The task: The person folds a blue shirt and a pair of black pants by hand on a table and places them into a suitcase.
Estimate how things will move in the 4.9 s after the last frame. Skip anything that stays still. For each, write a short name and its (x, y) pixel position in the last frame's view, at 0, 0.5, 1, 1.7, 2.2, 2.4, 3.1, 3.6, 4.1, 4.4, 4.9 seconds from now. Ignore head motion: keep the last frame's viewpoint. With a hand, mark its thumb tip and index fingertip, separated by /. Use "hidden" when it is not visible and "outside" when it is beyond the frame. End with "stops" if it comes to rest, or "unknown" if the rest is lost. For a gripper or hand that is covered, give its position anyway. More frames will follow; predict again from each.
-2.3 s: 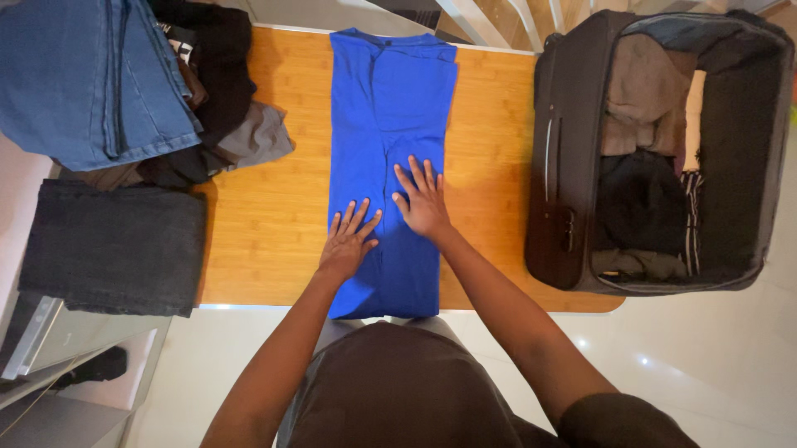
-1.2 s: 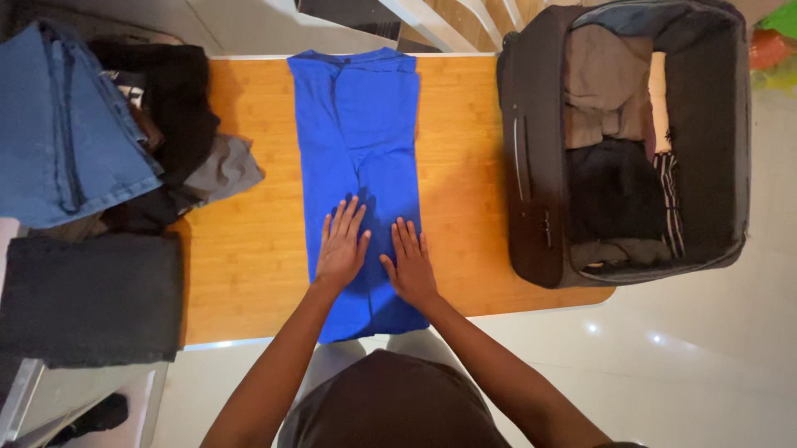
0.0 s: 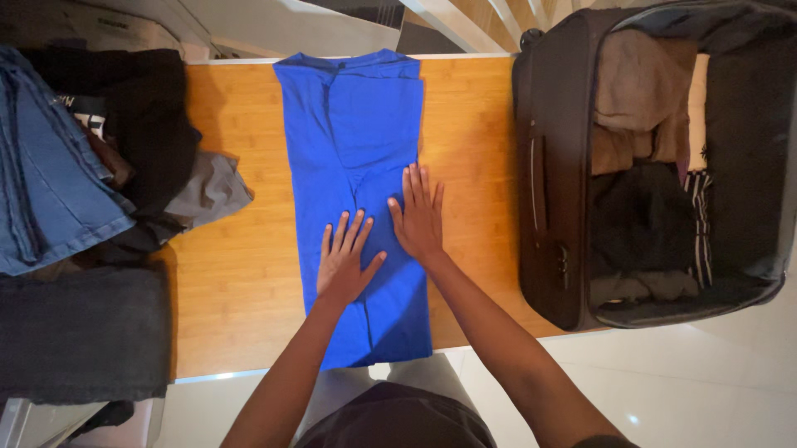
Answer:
left hand: (383, 255)/(368, 218) (364, 172)/(362, 140) (370, 166)/(367, 138) (372, 170)/(367, 141) (374, 172)/(368, 144) (387, 178)/(366, 143) (391, 186)/(362, 147) (387, 186)/(357, 145) (394, 279)/(405, 246) (393, 277)/(406, 244) (394, 269)/(406, 241)
right hand: (390, 201)/(409, 170) (368, 167)/(380, 137) (382, 117)/(405, 87) (387, 104)/(409, 75) (392, 159)/(409, 128) (394, 183)/(416, 154) (397, 244)/(417, 215) (396, 280)/(415, 248) (395, 284)/(413, 253) (394, 285)/(413, 251) (397, 310)/(414, 278)

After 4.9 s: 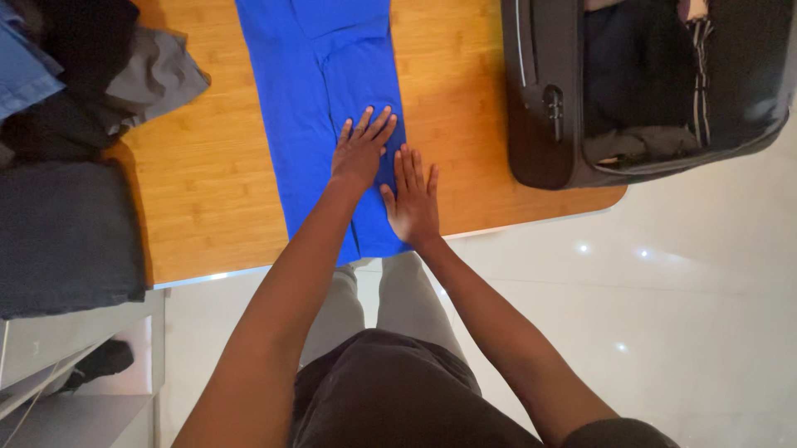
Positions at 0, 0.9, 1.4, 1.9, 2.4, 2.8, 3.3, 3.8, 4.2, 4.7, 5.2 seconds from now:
blue shirt: (327, 90) (327, 90) (327, 90) (335, 99) (350, 69) stops
left hand: (381, 150)/(393, 117) (384, 153)/(395, 119) (384, 152)/(395, 118) (385, 152)/(395, 118) (389, 149)/(390, 118) (344, 158)/(333, 126) (335, 149)/(318, 117) (325, 143)/(308, 111) (329, 138)/(306, 112) (311, 96)/(297, 77) (316, 36)/(297, 2)
right hand: (383, 186)/(401, 153) (402, 267)/(416, 235) (401, 262)/(426, 235) (416, 264)/(413, 267) (416, 273)/(416, 281) (378, 204)/(387, 209) (339, 156)/(330, 123) (321, 115)/(317, 74) (301, 50)/(303, 5) (303, 25)/outside outside

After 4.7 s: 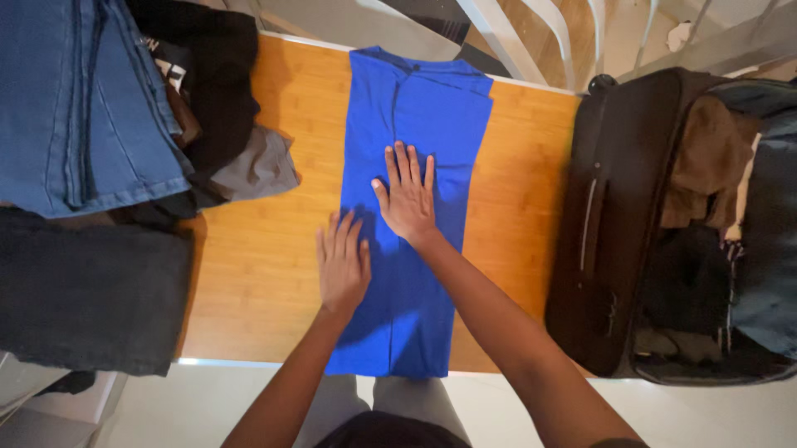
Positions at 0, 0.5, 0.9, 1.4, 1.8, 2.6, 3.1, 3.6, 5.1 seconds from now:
left hand: (366, 243)/(357, 222) (384, 190)/(375, 157) (385, 189)/(374, 158) (366, 138)/(360, 110) (374, 101)/(371, 65) (380, 167)/(360, 136) (380, 203)/(358, 170) (371, 234)/(357, 202) (357, 294)/(340, 262)
right hand: (375, 179)/(390, 145) (380, 128)/(386, 91) (375, 104)/(382, 69) (379, 98)/(381, 67) (380, 103)/(380, 71) (380, 100)/(382, 68) (369, 142)/(369, 108) (357, 206)/(356, 173) (350, 279)/(338, 251)

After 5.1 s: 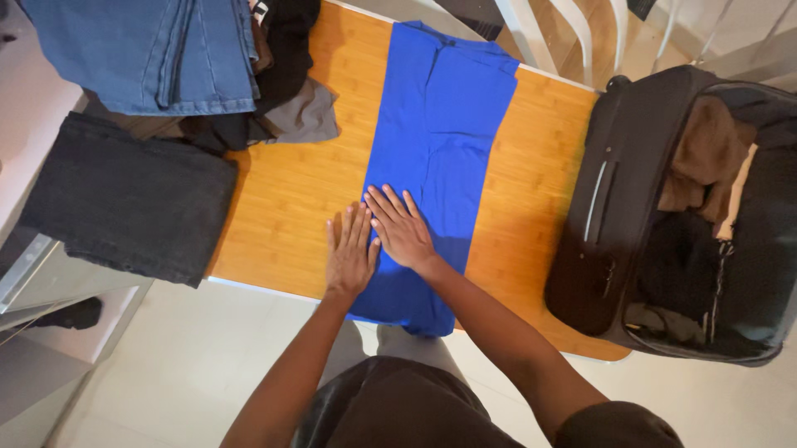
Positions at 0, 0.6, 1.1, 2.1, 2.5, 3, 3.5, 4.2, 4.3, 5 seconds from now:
blue shirt: (425, 178) (425, 152) (426, 143) (433, 122) (437, 129) (435, 148) (435, 148) (435, 148) (435, 148) (437, 155)
left hand: (378, 241)/(367, 209) (381, 232)/(368, 202) (383, 237)/(368, 208) (378, 251)/(366, 218) (376, 260)/(367, 225) (361, 263)/(374, 234) (373, 252)/(380, 231) (414, 285)/(413, 243) (418, 289)/(412, 243) (420, 293)/(408, 246)
right hand: (375, 223)/(369, 196) (375, 175)/(371, 148) (383, 157)/(380, 131) (389, 141)/(387, 114) (386, 176)/(391, 148) (376, 228)/(379, 201) (371, 257)/(384, 228) (422, 271)/(423, 268) (430, 253)/(439, 235) (426, 290)/(439, 260)

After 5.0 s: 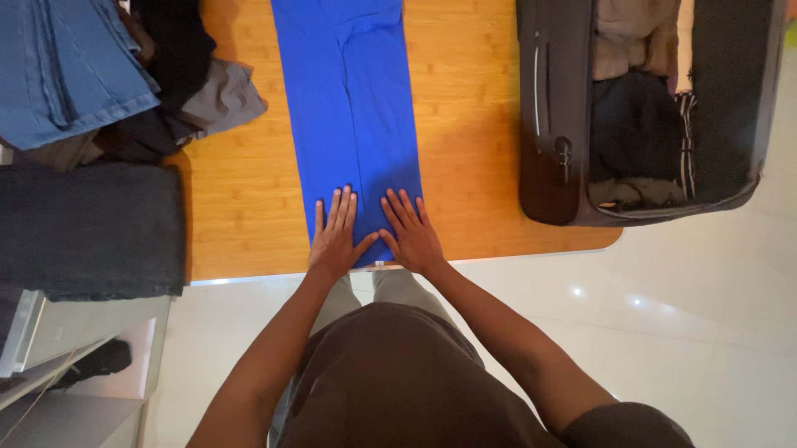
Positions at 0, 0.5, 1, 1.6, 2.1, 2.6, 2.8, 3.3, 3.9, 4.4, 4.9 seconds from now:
blue shirt: (350, 90) (351, 97) (352, 96) (353, 103) stops
left hand: (377, 236)/(350, 194) (377, 242)/(351, 199) (378, 242)/(352, 200) (376, 249)/(354, 207) (370, 234)/(350, 199) (362, 198)/(347, 165) (359, 197)/(345, 165) (357, 196)/(346, 166) (345, 218)/(342, 186) (339, 223)/(313, 185) (348, 224)/(332, 190)
right hand: (381, 232)/(386, 199) (381, 240)/(386, 207) (384, 242)/(388, 209) (382, 251)/(387, 219) (384, 229)/(390, 198) (367, 190)/(368, 159) (367, 192)/(368, 160) (374, 196)/(380, 164) unknown

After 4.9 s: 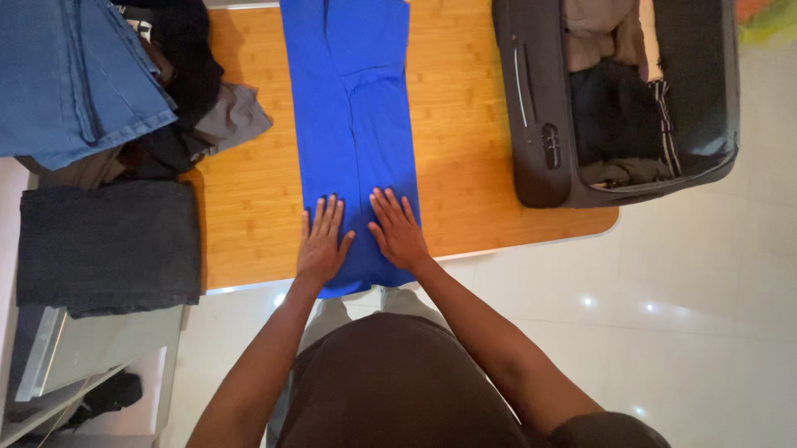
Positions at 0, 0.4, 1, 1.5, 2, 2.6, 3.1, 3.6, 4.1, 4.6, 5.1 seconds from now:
left hand: (353, 232)/(336, 201) (353, 230)/(336, 198) (341, 237)/(329, 207) (336, 243)/(330, 213) (320, 273)/(330, 235) (325, 270)/(327, 228) (321, 269)/(332, 231) (321, 274)/(343, 242) (311, 258)/(336, 240) (312, 260)/(333, 238) (323, 275)/(334, 243)
right hand: (373, 224)/(378, 195) (396, 217)/(400, 189) (414, 210)/(415, 183) (416, 208)/(417, 182) (436, 231)/(423, 206) (431, 250)/(418, 215) (431, 256)/(418, 218) (424, 254)/(405, 224) (435, 240)/(408, 228) (417, 248)/(396, 230) (416, 258)/(393, 237)

